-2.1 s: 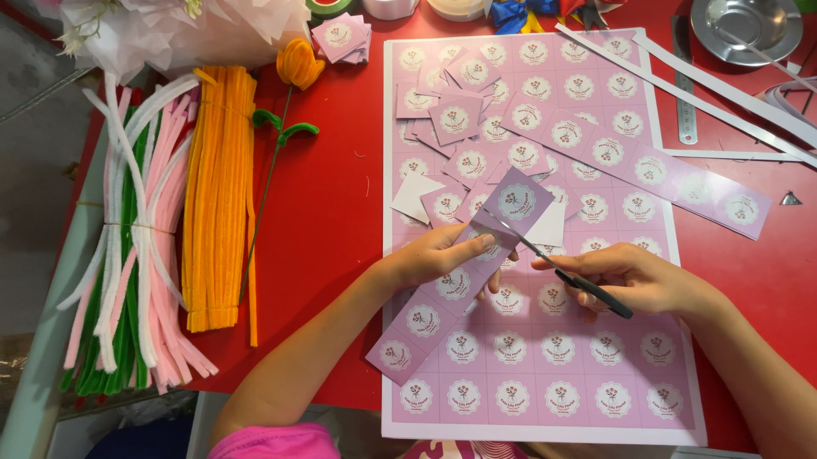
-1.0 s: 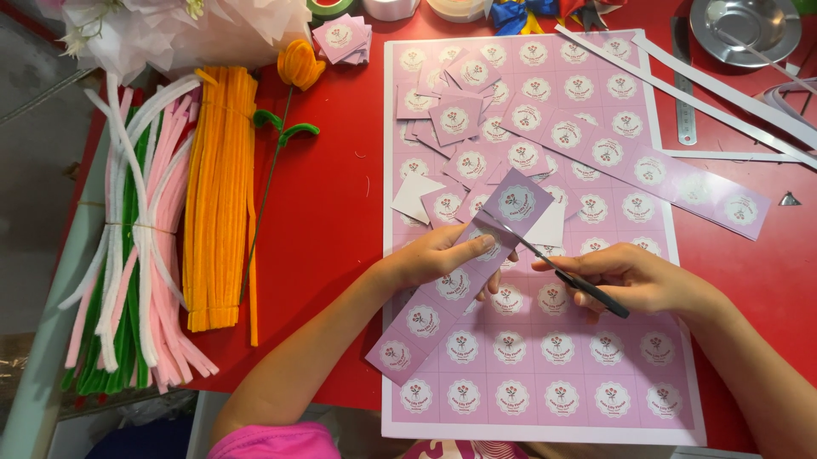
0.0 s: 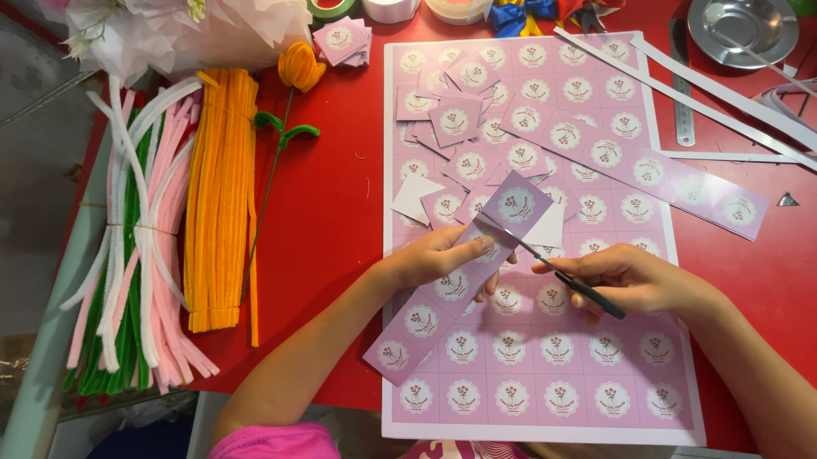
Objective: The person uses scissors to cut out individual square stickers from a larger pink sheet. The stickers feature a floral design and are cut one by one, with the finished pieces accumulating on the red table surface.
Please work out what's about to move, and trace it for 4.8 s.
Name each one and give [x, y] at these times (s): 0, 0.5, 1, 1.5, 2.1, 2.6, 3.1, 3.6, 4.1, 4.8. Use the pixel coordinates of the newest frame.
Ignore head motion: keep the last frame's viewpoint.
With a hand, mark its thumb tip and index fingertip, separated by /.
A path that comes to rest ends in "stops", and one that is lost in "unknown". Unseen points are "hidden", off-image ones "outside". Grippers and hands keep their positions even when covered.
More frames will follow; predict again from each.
black-handled scissors: [558, 273] [557, 272] [557, 272] [555, 272] [555, 271] [555, 272] [553, 271] [575, 251] [558, 250] [589, 263]
pink floral sticker strip: [456, 279] [456, 279] [455, 280] [455, 280] [455, 281] [455, 281] [439, 301] [444, 295] [463, 343] [454, 254]
left hand: [492, 244]/[509, 263] [492, 243]/[503, 264] [492, 244]/[501, 265] [492, 244]/[504, 264] [492, 245]/[503, 265] [493, 245]/[506, 267] [493, 243]/[511, 267] [472, 251]/[485, 201] [520, 316]/[537, 271] [476, 229]/[492, 215]
right hand: [579, 296]/[538, 267] [579, 297]/[538, 266] [577, 298]/[538, 269] [578, 294]/[538, 267] [575, 296]/[537, 269] [576, 295]/[538, 270] [575, 291]/[537, 271] [585, 295]/[543, 262] [552, 298]/[541, 263] [619, 303]/[561, 271]

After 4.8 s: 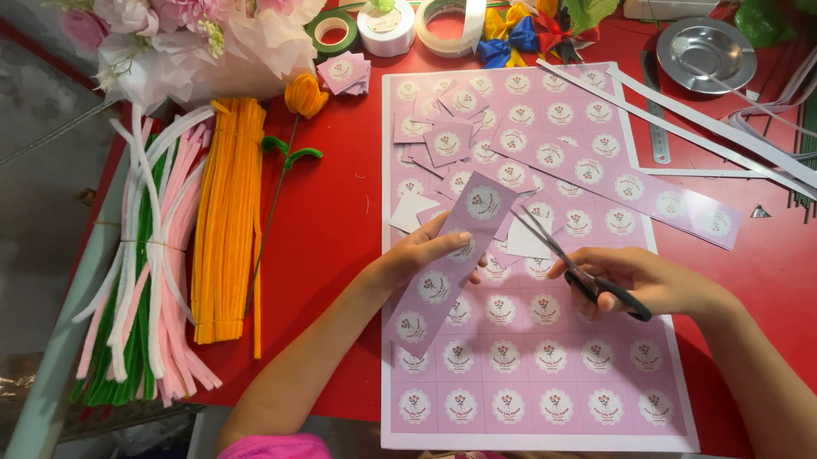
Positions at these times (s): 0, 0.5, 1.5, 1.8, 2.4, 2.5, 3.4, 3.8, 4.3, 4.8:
black-handled scissors: [574, 270] [554, 287] [550, 283] [550, 284] [550, 284] [550, 285] [548, 287] [547, 289] [559, 281] [558, 281]
pink floral sticker strip: [448, 264] [461, 268] [464, 271] [463, 271] [463, 272] [463, 272] [460, 274] [460, 275] [467, 271] [467, 273]
left hand: [467, 240]/[484, 227] [482, 250]/[499, 243] [489, 256]/[495, 263] [488, 257]/[496, 265] [489, 257]/[495, 266] [489, 256]/[494, 267] [489, 259]/[494, 270] [489, 261]/[495, 271] [483, 253]/[498, 269] [481, 252]/[492, 272]
right hand: [602, 305]/[550, 280] [570, 314]/[524, 291] [567, 315]/[527, 282] [564, 314]/[526, 282] [561, 314]/[524, 282] [560, 318]/[524, 281] [561, 328]/[528, 285] [560, 334]/[526, 289] [572, 310]/[536, 279] [573, 309]/[536, 280]

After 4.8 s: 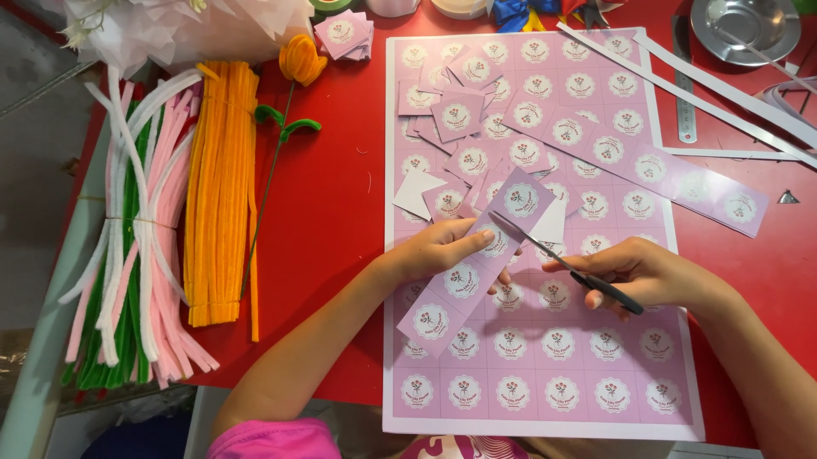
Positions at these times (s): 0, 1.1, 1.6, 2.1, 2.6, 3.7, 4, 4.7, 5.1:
black-handled scissors: [571, 268] [567, 266] [567, 267] [566, 267] [565, 265] [564, 271] [564, 269] [586, 253] [601, 242]
pink floral sticker strip: [476, 259] [476, 258] [476, 258] [476, 258] [474, 258] [478, 263] [477, 262] [502, 234] [516, 226]
left hand: [493, 237]/[502, 258] [492, 235]/[501, 256] [491, 237]/[499, 255] [491, 236]/[499, 254] [488, 224]/[507, 260] [492, 235]/[475, 259] [491, 236]/[473, 259] [496, 248]/[512, 255] [494, 255]/[509, 256]
right hand: [585, 298]/[547, 266] [587, 303]/[549, 263] [584, 304]/[549, 269] [582, 304]/[549, 271] [579, 304]/[544, 268] [573, 315]/[539, 273] [572, 312]/[538, 271] [589, 289]/[557, 258] [602, 276]/[572, 246]

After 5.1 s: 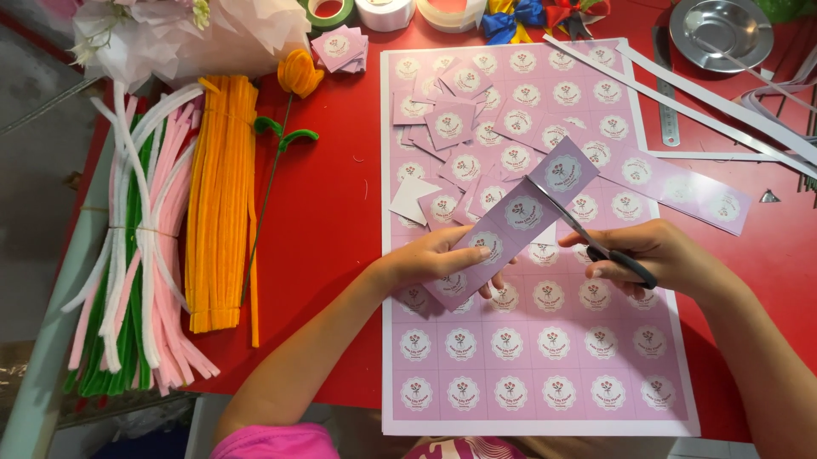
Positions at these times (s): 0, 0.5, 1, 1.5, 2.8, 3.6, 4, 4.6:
black-handled scissors: [591, 241] [632, 232] [564, 267] [560, 264] [556, 265] stops
pink floral sticker strip: [508, 227] [482, 228] [484, 229] [484, 233] stops
left hand: [488, 255]/[503, 257] [483, 236]/[499, 235] [487, 235]/[498, 241] [488, 237]/[498, 247] [488, 240]/[498, 249] stops
right hand: [594, 274]/[564, 246] [613, 282]/[611, 238] [584, 297]/[536, 265] [574, 293]/[533, 262] [571, 300]/[534, 264] stops

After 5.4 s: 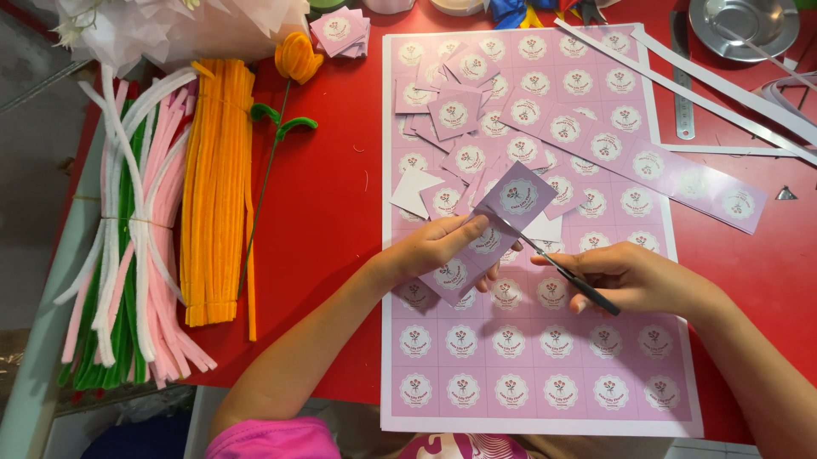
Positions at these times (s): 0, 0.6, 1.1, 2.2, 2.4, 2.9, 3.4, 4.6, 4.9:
black-handled scissors: [555, 265] [580, 243] [592, 236] [596, 231] [630, 217] [565, 268] stops
pink floral sticker strip: [485, 235] [514, 209] [523, 206] [502, 219] [496, 209] stops
left hand: [487, 223]/[496, 259] [488, 245]/[508, 251] [491, 245]/[513, 256] [491, 241]/[513, 253] [489, 235]/[511, 244] [494, 234]/[512, 238] [494, 239]/[499, 246] stops
right hand: [573, 303]/[535, 261] [589, 277]/[557, 246] [601, 268]/[569, 243] [607, 270]/[572, 234] [628, 270]/[592, 209] [579, 303]/[534, 263] stops

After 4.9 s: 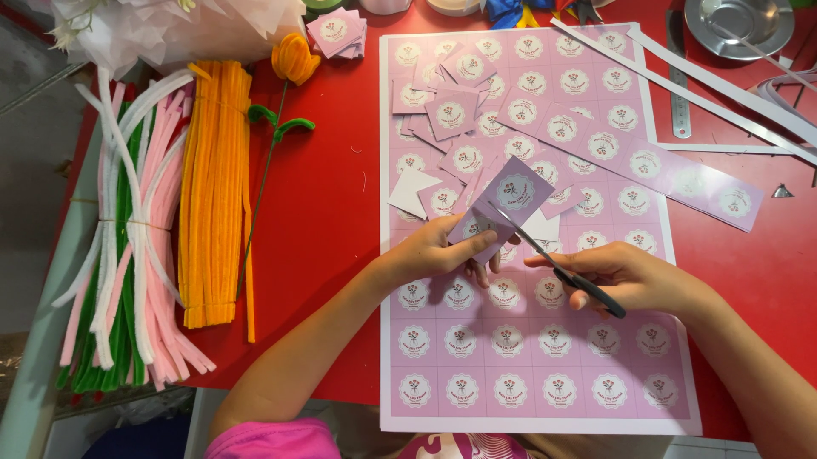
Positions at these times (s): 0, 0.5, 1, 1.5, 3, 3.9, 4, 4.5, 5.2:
left hand: [492, 239]/[498, 247] [493, 241]/[493, 252] [492, 240]/[491, 254] [492, 240]/[493, 253] [479, 217]/[494, 253] [484, 225]/[486, 255] [483, 225]/[486, 253] [483, 225]/[486, 253] [487, 234]/[481, 260]
right hand: [573, 302]/[529, 262] [566, 303]/[529, 265] [564, 306]/[526, 267] [564, 307]/[527, 266] [564, 307]/[528, 269] [576, 293]/[537, 266] [576, 294]/[540, 263] [579, 288]/[545, 267] [577, 294]/[534, 264]

